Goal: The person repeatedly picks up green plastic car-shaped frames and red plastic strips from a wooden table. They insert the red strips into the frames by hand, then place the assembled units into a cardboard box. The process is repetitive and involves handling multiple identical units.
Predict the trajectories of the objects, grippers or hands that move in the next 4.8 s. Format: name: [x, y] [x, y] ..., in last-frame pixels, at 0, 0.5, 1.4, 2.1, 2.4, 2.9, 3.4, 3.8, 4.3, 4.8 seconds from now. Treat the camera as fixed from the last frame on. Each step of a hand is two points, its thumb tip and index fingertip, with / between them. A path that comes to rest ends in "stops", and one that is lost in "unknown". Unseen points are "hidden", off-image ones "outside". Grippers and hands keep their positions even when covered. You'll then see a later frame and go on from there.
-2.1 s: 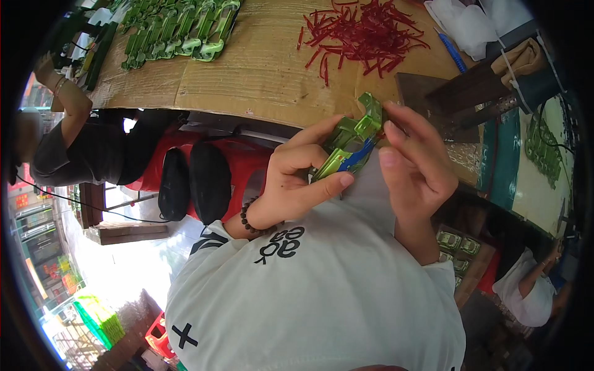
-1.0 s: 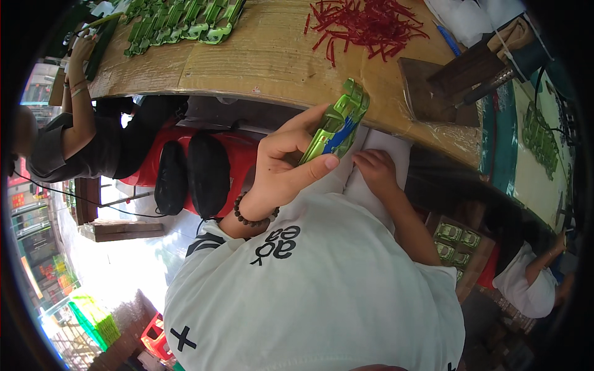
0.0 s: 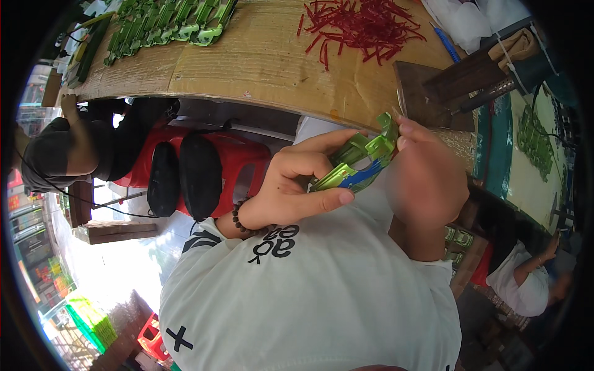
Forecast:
green toy car shell: [358, 160] [364, 156] [362, 156] [360, 153] [360, 153] [364, 158] [368, 155] [358, 160] [381, 178] [448, 158]
left hand: [346, 200]/[332, 194] [351, 202]/[334, 188] [351, 199]/[335, 185] [349, 200]/[343, 189] [350, 200]/[345, 189] [352, 207]/[337, 190] [356, 204]/[338, 189] [347, 200]/[343, 193] [360, 244]/[365, 189] [419, 125]/[419, 85]
right hand: [394, 147]/[401, 134] [383, 172]/[405, 149] [377, 167]/[403, 143] [361, 166]/[397, 139] [365, 166]/[393, 139] [383, 174]/[403, 154] [381, 177]/[405, 152] [370, 167]/[394, 143] [415, 171]/[415, 136] [456, 132]/[437, 113]

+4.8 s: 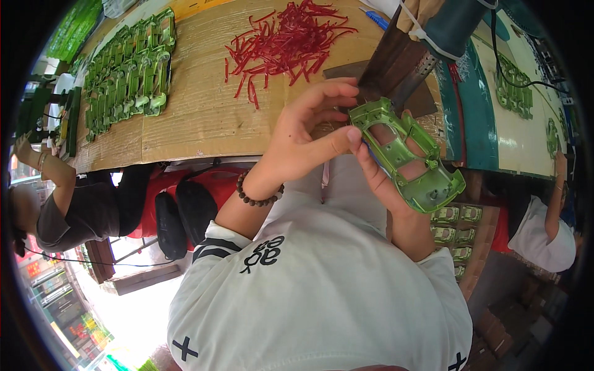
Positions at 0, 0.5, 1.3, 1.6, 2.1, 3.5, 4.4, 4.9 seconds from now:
green toy car shell: [407, 155] [426, 159] [432, 156] [432, 157] [434, 157] [510, 72] hidden hidden
green toy car shell: [160, 82] [160, 82] [160, 82] [160, 82] [160, 82] [160, 82] [196, 53] [170, 111]
left hand: [355, 135]/[350, 89] [354, 175]/[353, 101] [352, 182]/[365, 119] [352, 181]/[364, 120] [367, 188]/[375, 98] [256, 104]/[234, 73] [209, 73]/[202, 71] [190, 134]/[187, 127]
right hand: [412, 121]/[379, 112] [420, 116]/[372, 104] [426, 114]/[382, 104] [426, 114]/[382, 103] [437, 111]/[394, 96] [493, 60]/[499, 59] [260, 120]/[268, 118] [271, 92]/[278, 87]

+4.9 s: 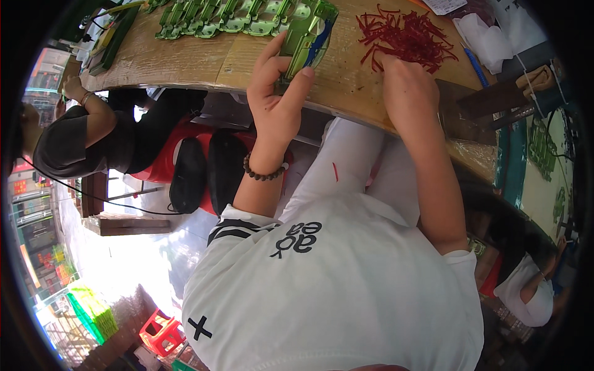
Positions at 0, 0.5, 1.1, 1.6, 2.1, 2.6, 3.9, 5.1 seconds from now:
green toy car shell: [308, 39] [300, 58] [411, 149] [429, 150] [430, 154] [415, 194] [485, 167] [499, 171]
thin red plastic strip: [335, 172] [377, 163] [471, 145] [479, 155] [506, 165] [486, 203] hidden hidden
left hand: [309, 73]/[305, 65] [299, 91]/[299, 84] [368, 181]/[376, 174] [391, 182]/[397, 174] [374, 169]/[387, 167] [372, 159]/[406, 177] [450, 164]/[454, 110] [454, 159]/[471, 124]
right hand: [384, 75]/[391, 73] [340, 177]/[338, 174] [448, 136]/[463, 124] [454, 151]/[470, 137] [460, 186]/[484, 158] [443, 234]/[463, 197] [481, 154]/[472, 133] [495, 161]/[481, 135]

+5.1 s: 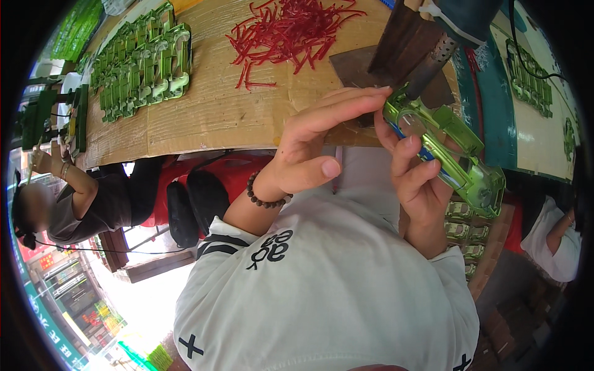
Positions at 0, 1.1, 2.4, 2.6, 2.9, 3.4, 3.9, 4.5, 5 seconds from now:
green toy car shell: [444, 151] [445, 149] [501, 93] [516, 81] hidden hidden hidden hidden hidden
green toy car shell: [179, 61] [179, 61] [179, 61] [179, 61] [179, 61] [196, 56] [178, 123] [249, 159] [266, 211]
thin red plastic strip: [262, 84] [262, 84] [262, 84] [262, 84] [262, 84] [262, 84] [262, 89] [263, 147] [301, 197]
left hand: [336, 171]/[378, 98] [363, 169]/[385, 88] [336, 128]/[333, 65] [319, 133]/[313, 75] [207, 89]/[189, 69] [210, 73]/[194, 82] [202, 135]/[192, 153] [267, 196]/[243, 194] [241, 191]/[297, 214]
right hand: [450, 128]/[410, 103] [456, 121]/[415, 93] [505, 86]/[505, 75] [511, 61]/[517, 58] [513, 60]/[523, 60] [360, 142]/[369, 141] [282, 83]/[276, 77] [279, 130]/[252, 131] [301, 178]/[300, 186]

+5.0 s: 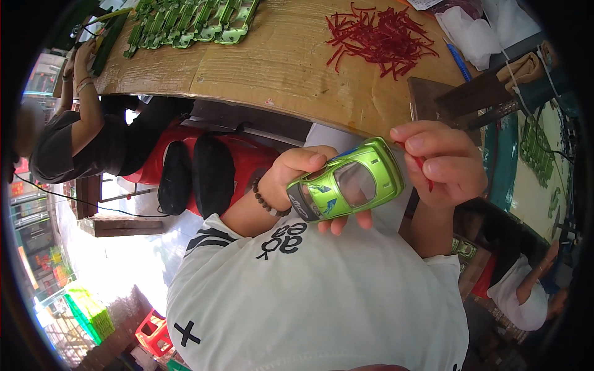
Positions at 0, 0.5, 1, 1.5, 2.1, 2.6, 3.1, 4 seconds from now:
green toy car shell: [345, 181] [356, 206] [355, 200] [359, 196] [362, 202] [359, 200] [375, 158] [466, 175]
thin red plastic strip: [422, 167] [415, 191] [407, 215] [403, 185] [415, 205] [412, 203] hidden hidden
left hand: [317, 156]/[364, 194] [334, 169]/[369, 216] [338, 162]/[382, 208] [345, 162]/[382, 204] [344, 167]/[376, 213] [338, 168]/[373, 210] [369, 177]/[370, 171] [422, 162]/[435, 105]
right hand: [404, 157]/[426, 158] [408, 206]/[415, 193] [411, 221]/[407, 195] [398, 212]/[410, 192] [405, 235]/[416, 192] [401, 231]/[413, 190] [385, 183]/[412, 140] [468, 157]/[446, 127]

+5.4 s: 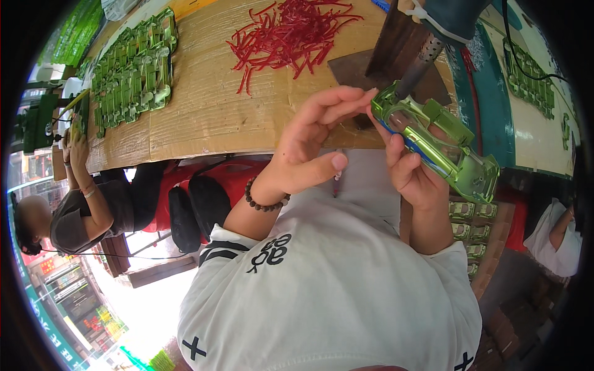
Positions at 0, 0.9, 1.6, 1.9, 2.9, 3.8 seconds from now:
green toy car shell: [434, 142] [443, 151] [480, 141] [509, 68] hidden hidden
green toy car shell: [161, 76] [161, 76] [161, 76] [161, 76] [179, 93] [189, 143]
left hand: [347, 163]/[356, 88] [368, 168]/[384, 84] [344, 139]/[328, 60] [304, 110]/[289, 71] [201, 103]/[185, 115] [219, 156]/[205, 171]
right hand: [429, 115]/[393, 98] [449, 115]/[414, 98] [490, 141]/[474, 105] [502, 61]/[506, 54] [344, 150]/[335, 145] [275, 89]/[263, 85]

